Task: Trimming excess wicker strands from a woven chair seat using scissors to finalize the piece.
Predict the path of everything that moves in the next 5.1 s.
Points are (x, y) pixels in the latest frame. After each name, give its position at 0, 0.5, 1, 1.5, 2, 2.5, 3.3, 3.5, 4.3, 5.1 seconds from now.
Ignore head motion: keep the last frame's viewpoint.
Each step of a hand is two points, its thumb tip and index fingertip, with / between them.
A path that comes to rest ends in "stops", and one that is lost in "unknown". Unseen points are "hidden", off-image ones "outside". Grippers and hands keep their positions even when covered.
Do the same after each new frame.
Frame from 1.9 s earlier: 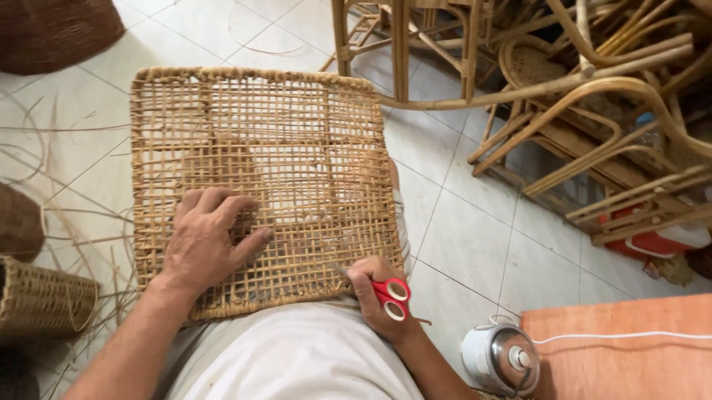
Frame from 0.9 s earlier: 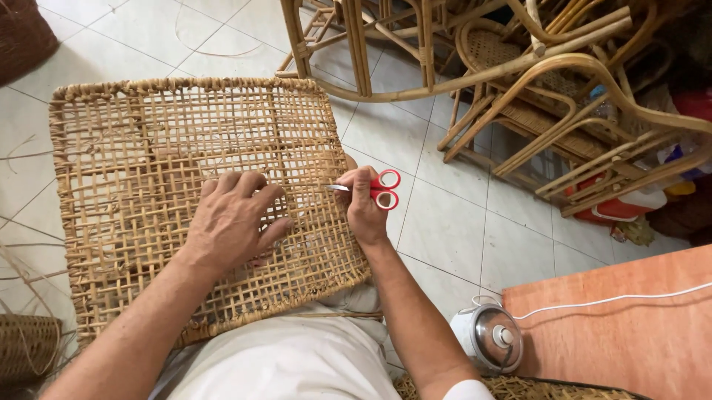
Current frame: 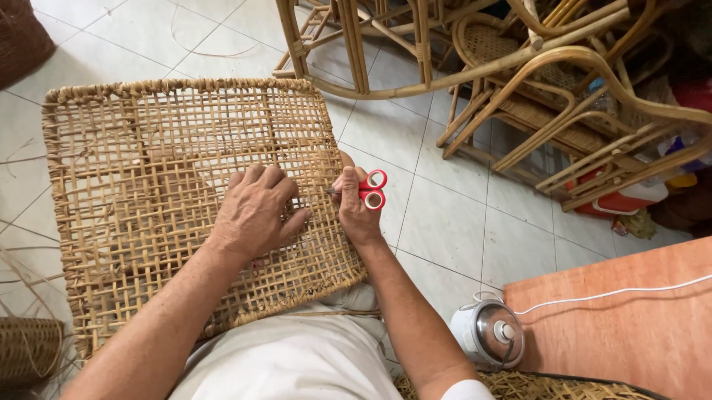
red-handled scissors: (362, 190) (349, 190) (313, 194) (318, 194) (314, 195) (329, 191) (278, 192) (276, 196) (265, 197) (255, 191)
woven wicker chair seat: (200, 208) (207, 206) (206, 205) (209, 207) (211, 209) (213, 212) (226, 202) (227, 203) (230, 204) (234, 196)
left hand: (306, 211)/(287, 199) (273, 226)/(248, 198) (276, 227)/(247, 201) (280, 231)/(248, 204) (278, 233)/(249, 205) (273, 239)/(248, 208) (222, 239)/(196, 210) (221, 238)/(197, 209) (224, 235)/(203, 212) (206, 237)/(175, 208)
right hand: (350, 168)/(340, 192) (333, 169)/(323, 190) (288, 178)/(289, 196) (297, 175)/(296, 197) (291, 178)/(292, 198) (311, 173)/(303, 198) (251, 178)/(250, 199) (245, 182)/(245, 201) (231, 187)/(235, 203) (225, 178)/(227, 198)

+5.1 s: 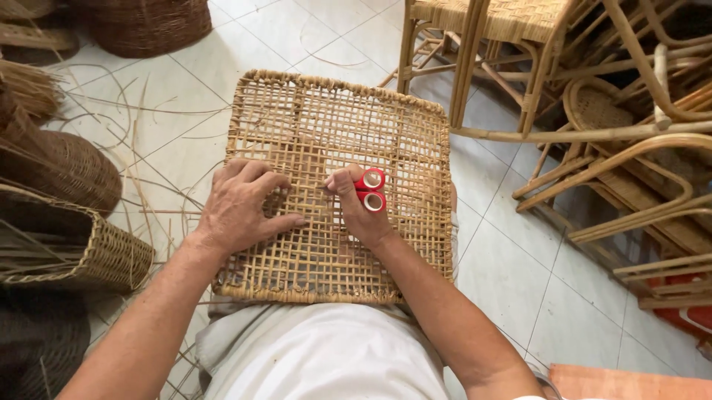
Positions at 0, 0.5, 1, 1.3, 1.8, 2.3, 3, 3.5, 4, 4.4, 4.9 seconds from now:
red-handled scissors: (360, 189) (338, 190) (347, 186) (332, 183) (310, 185) (280, 186) (369, 208) (462, 219) (475, 205) (457, 203) (447, 207)
woven wicker chair seat: (337, 189) (335, 190) (334, 192) (335, 185) (335, 185) (340, 189) (330, 202) (324, 197) (314, 194) stops
left hand: (305, 219)/(286, 187) (305, 216)/(286, 192) (294, 216)/(273, 180) (279, 214)/(250, 175) (270, 202)/(240, 179) (275, 203)/(244, 182) (277, 216)/(262, 184) (338, 216)/(332, 197) (365, 202)/(359, 188) stops
right hand: (340, 171)/(334, 189) (312, 174)/(312, 190) (322, 169)/(318, 186) (301, 170)/(301, 183) (277, 172)/(281, 185) (251, 174)/(259, 187) (343, 197)/(348, 215) (460, 197)/(442, 205) (486, 184)/(454, 193) (452, 180)/(431, 195) (440, 182)/(426, 200)

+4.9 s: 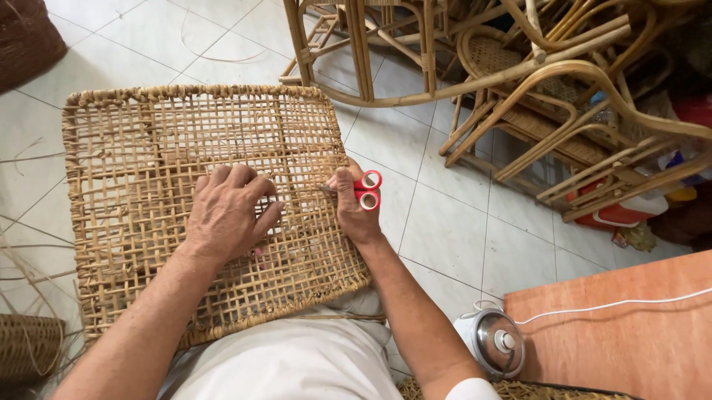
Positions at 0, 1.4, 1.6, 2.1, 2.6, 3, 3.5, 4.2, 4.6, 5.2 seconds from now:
red-handled scissors: (355, 190) (303, 189) (300, 190) (296, 193) (298, 190) (260, 193) (257, 195) (258, 182) (207, 190) (203, 197)
woven wicker chair seat: (215, 211) (227, 209) (228, 207) (227, 210) (235, 208) (236, 203) (238, 204) stops
left hand: (278, 202)/(266, 195) (242, 216)/(228, 203) (246, 209)/(237, 198) (245, 206)/(233, 202) (218, 226)/(194, 205) (220, 221)/(196, 202) (225, 221)/(193, 205) (178, 233)/(148, 212) (178, 229)/(143, 204) (179, 225)/(139, 212)
right hand: (341, 167)/(334, 188) (280, 175)/(278, 196) (273, 177)/(274, 196) (268, 178)/(271, 196) (276, 171)/(272, 193) (231, 180)/(235, 198) (226, 184)/(232, 201) (227, 168)/(228, 186) (169, 187)/(179, 201) (165, 191)/(181, 207)

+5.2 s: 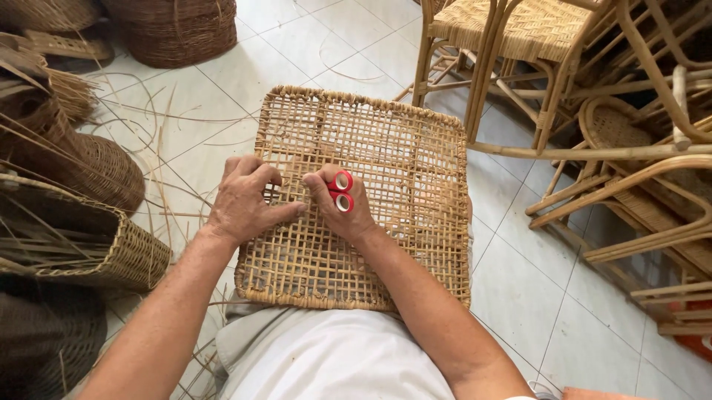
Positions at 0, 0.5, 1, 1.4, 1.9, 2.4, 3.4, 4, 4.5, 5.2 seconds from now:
red-handled scissors: (333, 189) (376, 182) (384, 188) (359, 192) (381, 193) (435, 296) (496, 267) (456, 309) (450, 348) (473, 321)
woven wicker chair seat: (357, 200) (359, 200) (359, 201) (359, 201) (352, 206) (351, 210) (344, 198) (351, 212) (353, 215) (343, 198)
left hand: (302, 207)/(276, 186) (297, 210)/(269, 170) (291, 195)/(284, 177) (316, 195)/(317, 187) (308, 203)/(312, 191) (283, 257)/(278, 220) (279, 251)/(276, 217) stops
right hand: (307, 175)/(313, 192) (356, 161)/(347, 177) (368, 169)/(352, 183) (335, 177)/(336, 192) (359, 176)/(355, 194) (412, 277)/(407, 274) (506, 249)/(481, 251) (429, 286)/(425, 281) (430, 330)/(438, 319) (447, 313)/(457, 302)

